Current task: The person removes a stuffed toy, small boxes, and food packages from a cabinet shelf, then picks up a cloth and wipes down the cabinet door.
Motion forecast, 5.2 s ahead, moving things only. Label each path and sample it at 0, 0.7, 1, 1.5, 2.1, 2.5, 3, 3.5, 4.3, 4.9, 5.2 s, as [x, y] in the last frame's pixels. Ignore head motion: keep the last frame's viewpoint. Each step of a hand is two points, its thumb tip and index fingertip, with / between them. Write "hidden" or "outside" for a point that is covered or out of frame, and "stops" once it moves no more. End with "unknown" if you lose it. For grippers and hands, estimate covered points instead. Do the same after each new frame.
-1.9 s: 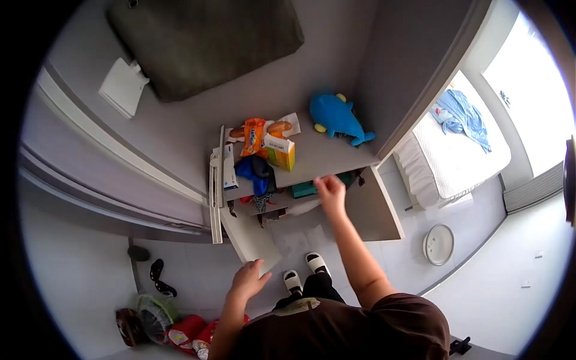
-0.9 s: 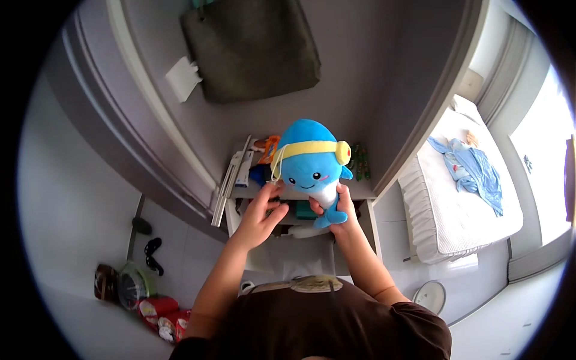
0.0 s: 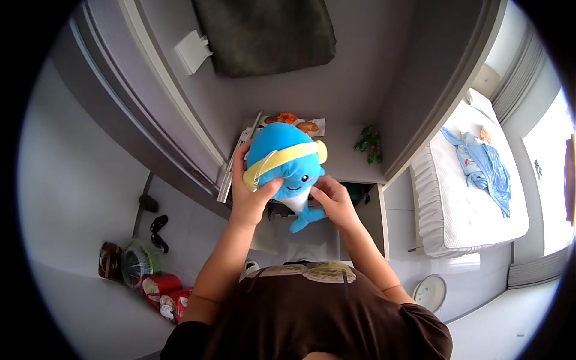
blue dolphin plush toy: [286, 168] [152, 238] [136, 272] [132, 271] [129, 267] [124, 278] [124, 285] [127, 288] [131, 282] [129, 284] [132, 287]
left hand: [281, 180]/[257, 142] [153, 249]/[125, 239] [134, 274]/[118, 272] [128, 277]/[113, 271] [130, 279]/[108, 266] [135, 288]/[109, 273] [135, 295]/[108, 284] [126, 296]/[105, 286] [113, 286]/[112, 281] [113, 290]/[113, 287] [113, 293]/[114, 289]
right hand: [312, 190]/[309, 182] [163, 271]/[153, 220] [172, 253]/[169, 231] [184, 269]/[176, 251] [133, 258]/[129, 256] [125, 277]/[122, 270] [128, 281]/[126, 278] [146, 259]/[121, 230] [119, 274]/[107, 261] [134, 289]/[128, 288] [133, 277]/[133, 277]

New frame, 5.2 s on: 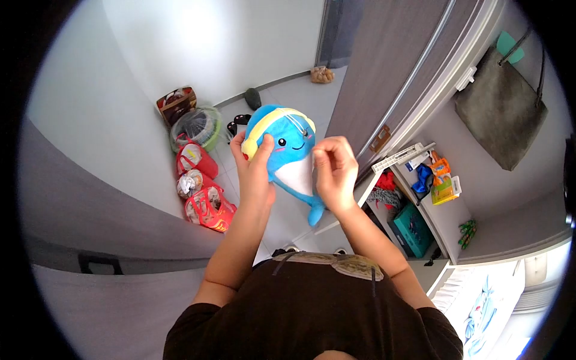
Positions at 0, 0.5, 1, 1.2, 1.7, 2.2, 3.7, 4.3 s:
blue dolphin plush toy: [282, 151] [277, 147] [345, 106] [445, 113] [366, 102] [285, 133] [330, 150] [347, 166]
left hand: [267, 135]/[249, 131] [245, 129]/[253, 124] [227, 130]/[242, 125] [213, 132]/[233, 129] [227, 128]/[254, 127] [262, 134]/[274, 116] [330, 161]/[328, 125] [342, 190]/[345, 141]
right hand: [316, 150]/[317, 151] [322, 154]/[323, 136] [354, 137]/[379, 118] [376, 124]/[415, 112] [331, 151]/[357, 121] [307, 183]/[313, 139] [337, 137]/[347, 124] [369, 128]/[364, 129]

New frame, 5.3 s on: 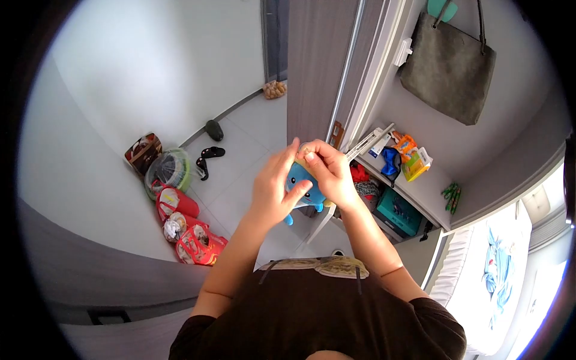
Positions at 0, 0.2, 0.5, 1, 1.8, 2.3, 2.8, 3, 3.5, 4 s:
blue dolphin plush toy: [304, 187] [303, 187] [302, 211] [309, 198] [385, 162] [384, 161] [390, 156] [402, 156] [469, 134] [515, 118]
left hand: [309, 181]/[298, 144] [277, 165]/[277, 132] [303, 175]/[323, 116] [305, 177]/[329, 123] [262, 150]/[321, 135] [256, 150]/[321, 138] [289, 130]/[318, 158] [281, 137]/[344, 134] [434, 175]/[431, 100] [437, 145]/[431, 95]
right hand: [307, 154]/[301, 157] [308, 154]/[302, 160] [289, 172]/[287, 169] [319, 161]/[312, 170] [439, 301]/[425, 303] [443, 312]/[426, 315] [453, 285]/[431, 297] [465, 266]/[446, 278] [508, 126]/[501, 132] [534, 89]/[529, 88]

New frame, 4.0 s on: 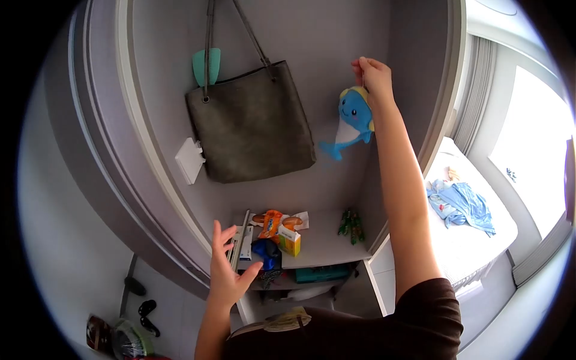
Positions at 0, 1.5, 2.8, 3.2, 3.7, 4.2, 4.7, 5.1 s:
blue dolphin plush toy: [355, 117] [354, 89] [330, 212] [336, 214] [291, 305] [275, 346] [270, 334] [283, 284]
left hand: [261, 264]/[215, 222] [255, 234]/[227, 203] [304, 262]/[300, 248] [300, 280]/[296, 267] [273, 300]/[277, 294] [261, 322]/[262, 323] [246, 317]/[248, 316] [246, 323]/[247, 319]
right hand: [360, 58]/[352, 63] [343, 33]/[348, 33] [329, 238]/[339, 207] [333, 238]/[355, 213] [304, 322]/[311, 295] [296, 353]/[285, 330] [291, 345]/[295, 341] [289, 294]/[292, 296]

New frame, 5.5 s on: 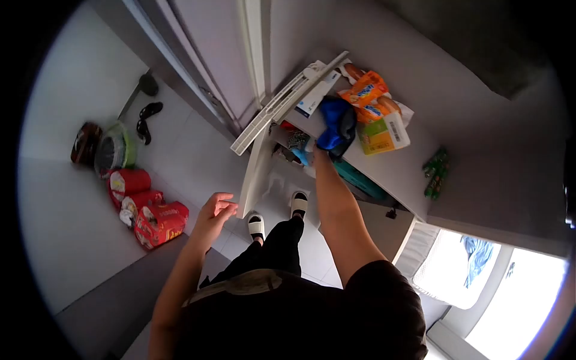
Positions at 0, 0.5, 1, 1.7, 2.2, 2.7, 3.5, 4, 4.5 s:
blue dolphin plush toy: [304, 153] [283, 143] [296, 140] [298, 201] stops
yellow and green box: [383, 134] [383, 134] [383, 134] [383, 134] [383, 134] [383, 134] [260, 184] [229, 190] [225, 185]
left hand: [232, 206]/[232, 196] [224, 217]/[224, 208] [230, 218]/[230, 208] [171, 200]/[215, 184] unknown
right hand: [317, 138]/[317, 145] [326, 137]/[319, 136] [335, 137]/[328, 138] [325, 189]/[316, 185] [322, 192]/[313, 188] [374, 168]/[386, 169] [256, 232]/[274, 215] [292, 118]/[312, 96] [294, 108]/[320, 87]

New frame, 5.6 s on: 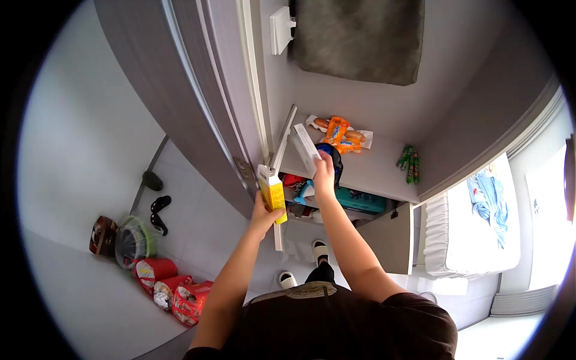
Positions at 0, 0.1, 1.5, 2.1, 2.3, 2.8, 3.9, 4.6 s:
yellow and green box: [273, 193] [272, 195] [294, 241] [314, 240] [313, 238] [306, 240] [323, 263] hidden
white and blue box: [306, 149] [309, 159] [329, 244] [338, 237] [335, 234] [317, 235] hidden hidden
left hand: [283, 211]/[271, 192] [281, 214]/[269, 192] [309, 244]/[307, 238] [323, 240]/[320, 241] [319, 237]/[321, 240] [317, 247]/[306, 230] [309, 259]/[329, 242] [288, 253]/[285, 233]
right hand: [318, 159]/[316, 151] [327, 169]/[316, 160] [317, 255]/[321, 238] [324, 257]/[329, 237] [323, 253]/[329, 234] [315, 255]/[318, 232] [321, 259]/[323, 241] [340, 187]/[349, 183]

